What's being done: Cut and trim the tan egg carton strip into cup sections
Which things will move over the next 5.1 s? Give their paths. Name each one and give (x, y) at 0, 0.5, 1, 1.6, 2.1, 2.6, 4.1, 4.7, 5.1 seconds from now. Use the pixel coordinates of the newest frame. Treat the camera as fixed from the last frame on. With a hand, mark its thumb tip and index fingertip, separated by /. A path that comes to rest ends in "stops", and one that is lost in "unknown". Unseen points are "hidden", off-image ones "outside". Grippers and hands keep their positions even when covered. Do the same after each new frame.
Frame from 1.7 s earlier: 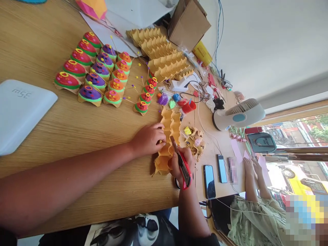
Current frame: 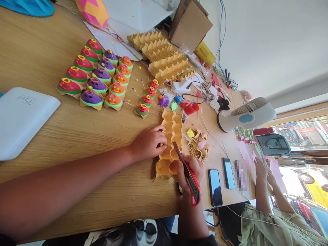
red utility knife: (189, 178) (184, 171) (183, 174) (186, 178) (181, 171) (183, 176) (179, 170) stops

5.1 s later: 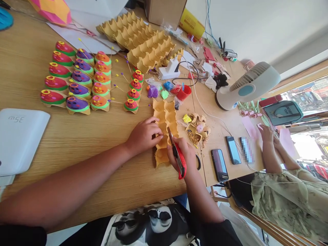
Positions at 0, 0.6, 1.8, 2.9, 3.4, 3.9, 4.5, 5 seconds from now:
red utility knife: (177, 155) (180, 164) (178, 162) (179, 164) (179, 156) (185, 154) (192, 133) (191, 132)
left hand: (161, 135)/(162, 137) (161, 135)/(162, 137) (162, 136)/(162, 138) (162, 136)/(162, 138) (161, 135)/(162, 138) (161, 134)/(162, 137) (165, 135)/(166, 128) (165, 137)/(166, 124)
right hand: (169, 148)/(171, 144) (170, 151)/(172, 147) (170, 151)/(171, 147) (170, 152)/(172, 148) (170, 146)/(171, 143) (173, 144)/(175, 141) (184, 126)/(184, 124) (184, 125)/(185, 124)

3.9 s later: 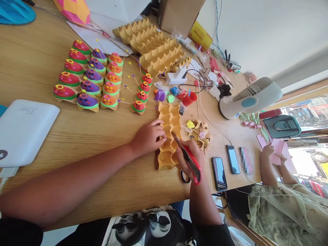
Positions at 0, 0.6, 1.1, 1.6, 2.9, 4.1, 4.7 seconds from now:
red utility knife: (189, 160) (196, 139) (195, 138) (184, 149) (179, 148) (178, 145) (181, 147)
tan egg carton strip: (169, 135) (171, 133) (171, 128) stops
left hand: (165, 137)/(166, 140) (169, 138)/(171, 132) (169, 141)/(171, 128) stops
right hand: (178, 148)/(180, 146) (189, 131)/(189, 129) (189, 130)/(189, 129) (176, 141)/(177, 138) (172, 139)/(173, 139) stops

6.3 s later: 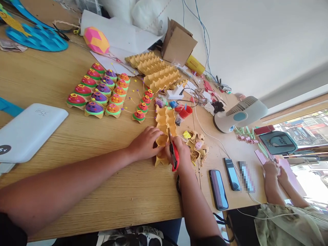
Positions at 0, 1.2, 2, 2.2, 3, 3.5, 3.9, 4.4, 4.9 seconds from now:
red utility knife: (173, 152) (174, 155) (177, 157) (176, 157) (178, 160) (175, 155) (174, 154) (184, 162) (180, 161)
right hand: (168, 145)/(170, 144) (170, 146)/(171, 147) (170, 147)/(171, 148) (169, 146)/(171, 147) (170, 147)/(172, 148) (170, 146)/(172, 148) (169, 145)/(171, 145) (176, 149)/(176, 149) (172, 149)/(172, 149)

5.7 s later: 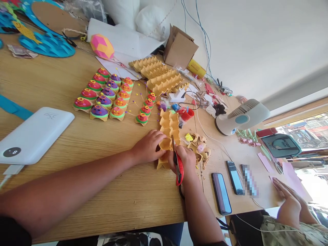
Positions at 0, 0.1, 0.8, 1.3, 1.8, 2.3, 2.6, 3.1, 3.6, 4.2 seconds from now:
red utility knife: (177, 163) (175, 163) (176, 156) (176, 155) (174, 158) (189, 160) (186, 166) (177, 159) stops
left hand: (166, 149)/(168, 139) (166, 149)/(168, 139) (166, 148)/(168, 139) (166, 148)/(168, 139) (166, 148)/(168, 138) (164, 148)/(167, 138) (163, 148)/(167, 138) (165, 149)/(165, 144) (165, 149)/(163, 149) (165, 149)/(163, 150)
right hand: (171, 150)/(171, 153) (170, 150)/(171, 153) (170, 148)/(171, 148) (170, 148)/(172, 146) (168, 148)/(168, 145) (189, 154)/(184, 144) (191, 160)/(189, 150) (177, 169)/(177, 157) (175, 173)/(176, 157) (176, 174)/(178, 156)

